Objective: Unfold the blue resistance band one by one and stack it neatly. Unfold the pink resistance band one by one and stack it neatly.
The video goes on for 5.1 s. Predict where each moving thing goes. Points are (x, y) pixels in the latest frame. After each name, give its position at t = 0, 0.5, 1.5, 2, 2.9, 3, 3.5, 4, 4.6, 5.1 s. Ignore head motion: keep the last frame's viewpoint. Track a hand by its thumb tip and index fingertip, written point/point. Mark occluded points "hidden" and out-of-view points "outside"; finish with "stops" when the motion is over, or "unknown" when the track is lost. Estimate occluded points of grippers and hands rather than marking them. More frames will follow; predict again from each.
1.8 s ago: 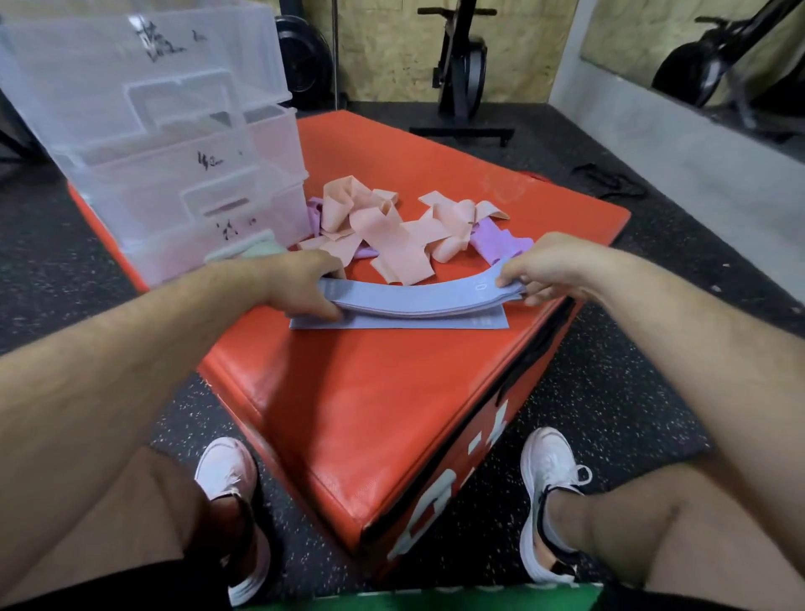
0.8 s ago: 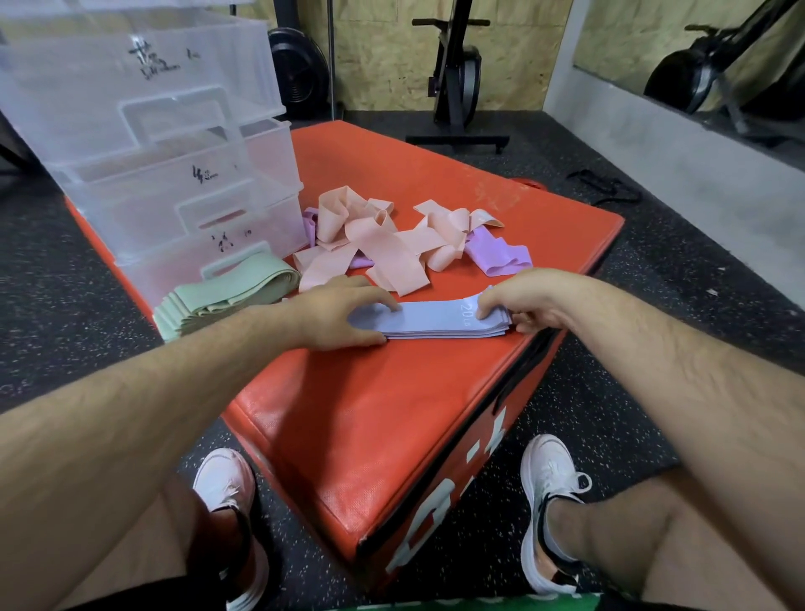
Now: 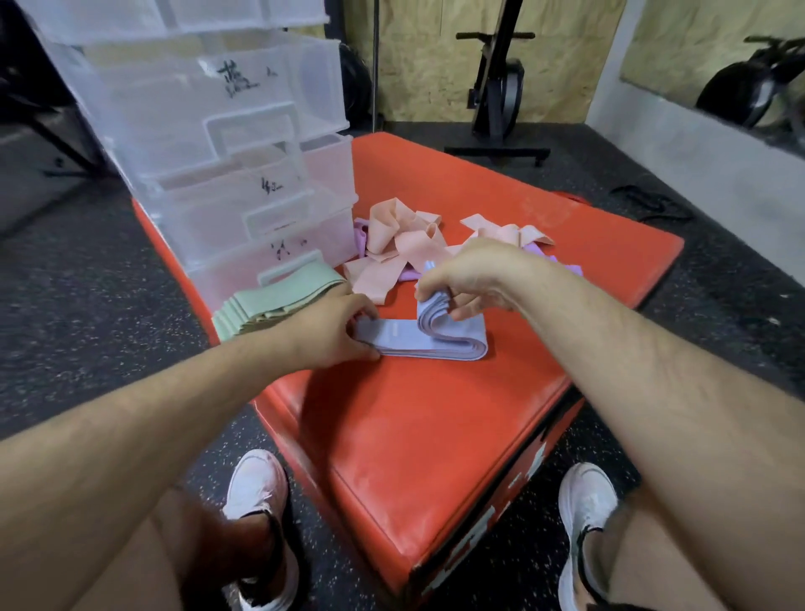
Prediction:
stack of blue resistance bands: (434, 336) (420, 342) (423, 341) (368, 261) (372, 266) (383, 264) (407, 244) (394, 247) (377, 242) (377, 236)
bunch of pink resistance bands: (421, 242) (421, 242) (421, 242) (439, 250) (456, 239) (481, 236) (515, 236) (511, 221) stops
bunch of purple resistance bands: (553, 261) (553, 261) (553, 261) (553, 261) (547, 249) (565, 254) (504, 226) (479, 173) stops
left hand: (376, 359)/(373, 318) (392, 324)/(376, 316) (409, 359)/(399, 329) (357, 263)/(347, 255) (356, 256)/(347, 254) (369, 252)/(360, 251) (414, 235)/(395, 239) (397, 213)/(393, 231) (362, 248)/(361, 236) (374, 256)/(378, 255)
right hand: (421, 297)/(433, 289) (401, 315)/(394, 330) (447, 356)/(445, 327) (408, 246)/(394, 205) (440, 232)/(423, 217) (478, 230)/(472, 216) (469, 193)/(475, 187) (403, 237)/(398, 213) (368, 250)/(373, 228) (385, 242)/(379, 239)

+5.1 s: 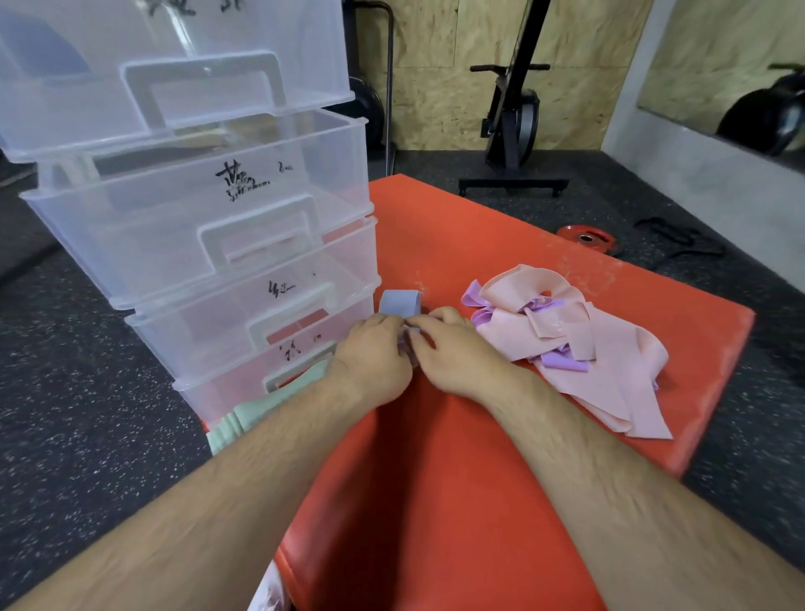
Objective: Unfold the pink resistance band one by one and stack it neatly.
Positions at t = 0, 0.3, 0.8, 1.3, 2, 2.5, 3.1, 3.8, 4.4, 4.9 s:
stack of blue resistance bands: (400, 315) (399, 336) stops
pink resistance band: hidden hidden hidden (628, 386) (609, 348) (502, 355) (495, 420) (485, 467) stops
left hand: (399, 352)/(403, 346) (456, 357)/(454, 337) (553, 403)/(562, 367) (564, 404)/(568, 376) (580, 321)/(593, 310) (438, 297)/(459, 303) (369, 389)/(368, 408) (376, 449)/(384, 445) (503, 423)/(506, 425) (586, 381)/(547, 352)
right hand: (412, 332)/(404, 323) (467, 351)/(464, 333) (600, 374)/(594, 358) (629, 407)/(632, 379) (603, 318)/(579, 303) (531, 383)/(541, 375) (575, 402)/(585, 396) (583, 467)/(586, 465) (607, 411)/(589, 401) (560, 344)/(543, 335)

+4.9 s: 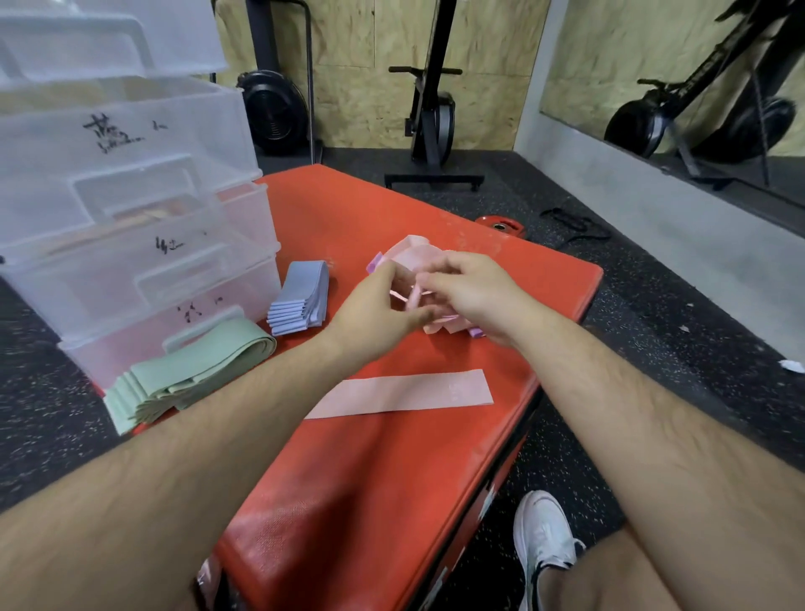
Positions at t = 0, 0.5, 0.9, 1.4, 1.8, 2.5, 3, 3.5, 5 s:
pink resistance band: (418, 294) (368, 314) (343, 301) (369, 236) (384, 252) (369, 320) (361, 324) (333, 329) (367, 400)
pink resistance band: hidden hidden hidden (488, 333) (488, 343) (496, 319) (491, 292) stops
left hand: (445, 309)/(417, 291) (338, 282)/(345, 281) (293, 271)/(301, 267) (300, 244)/(305, 241) (304, 232)/(309, 231) (328, 271)/(330, 274) (315, 278)/(320, 278) (288, 277)/(297, 272) (266, 387)/(267, 385)
right hand: (426, 283)/(415, 278) (362, 296)/(346, 275) (367, 318)/(382, 318) (448, 226)/(436, 226) (437, 272)/(455, 272) (494, 273)/(491, 278) (431, 297)/(420, 295) (323, 302)/(315, 287) (480, 382)/(475, 375)

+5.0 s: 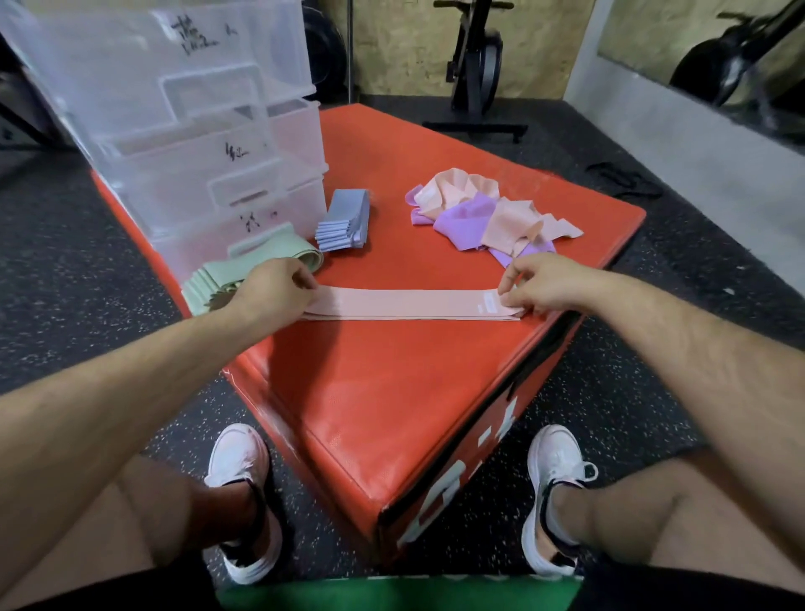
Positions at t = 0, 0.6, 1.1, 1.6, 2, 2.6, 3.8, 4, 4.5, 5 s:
pink resistance band: (522, 226) (522, 226) (509, 225) (506, 193) (508, 201) (479, 214) (415, 228) (414, 225) (417, 234) (413, 267)
left hand: (315, 292)/(316, 290) (314, 289)/(317, 294) (457, 241)/(464, 236) (489, 210)/(469, 192) (483, 203)/(473, 208) (457, 181)/(459, 188) (338, 159)/(339, 166) (328, 165)/(330, 171) (314, 211)/(315, 214) (306, 266)/(305, 264)
right hand: (508, 302)/(505, 295) (507, 280)/(508, 281) (530, 236)/(513, 234) (533, 183)/(516, 178) (528, 192)/(510, 185) (491, 208)/(485, 173) (507, 258)/(488, 235) (509, 249)/(500, 242) (526, 240)/(519, 239) (532, 253)/(519, 262)

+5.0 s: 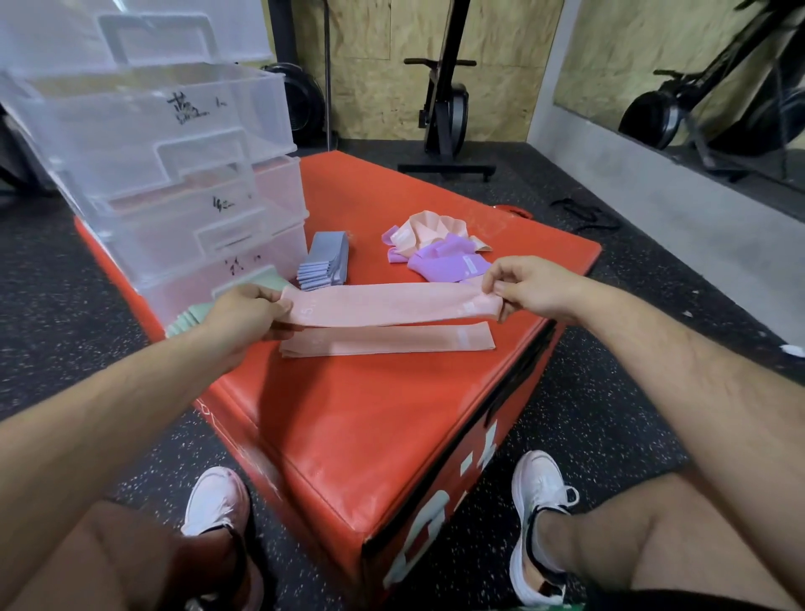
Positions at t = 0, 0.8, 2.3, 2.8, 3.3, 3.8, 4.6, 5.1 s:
pink resistance band: (390, 304) (386, 307) (387, 338) stops
pink resistance band: hidden hidden hidden (403, 234) (389, 198) (360, 239) (362, 248) (385, 256)
left hand: (289, 306)/(288, 303) (284, 310)/(280, 307) (366, 312)/(359, 295) (387, 267)/(394, 250) (375, 209)/(382, 219) (352, 234)/(363, 240) (299, 210)/(311, 213) (296, 226)/(304, 233)
right hand: (498, 288)/(487, 296) (482, 298)/(483, 293) (433, 302)/(433, 287) (397, 258)/(395, 258) (382, 221)/(382, 194) (373, 250)/(368, 238) (395, 274)/(391, 271) (450, 270)/(460, 274)

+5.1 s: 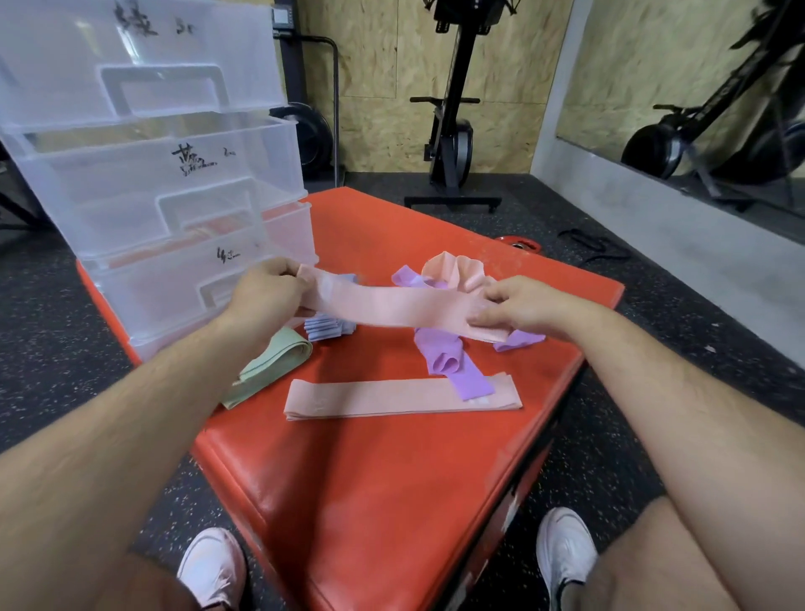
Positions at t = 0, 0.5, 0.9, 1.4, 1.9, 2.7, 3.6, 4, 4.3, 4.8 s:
pink resistance band: (400, 306) (401, 365) (407, 362) (401, 367) (399, 367) (408, 335) (415, 398) stops
bunch of purple resistance bands: (450, 353) (450, 353) (450, 353) (450, 353) (471, 339) (459, 324) (459, 324) (459, 324) (459, 324) (448, 300)
left hand: (305, 275)/(313, 283) (349, 342)/(353, 344) (334, 350)/(337, 351) (337, 355)/(345, 355) (342, 349)/(350, 351) (311, 338)/(316, 339) (360, 431)/(360, 388) (372, 418)/(370, 386) (418, 339)/(415, 314) (434, 304)/(432, 279)
right hand: (470, 320)/(481, 324) (452, 328)/(458, 332) (470, 363)/(483, 362) (474, 357)/(479, 354) (462, 352)/(462, 355) (488, 332)/(489, 314) (485, 421)/(465, 377) (477, 403)/(467, 372) (458, 310)/(445, 303) (470, 274)/(465, 285)

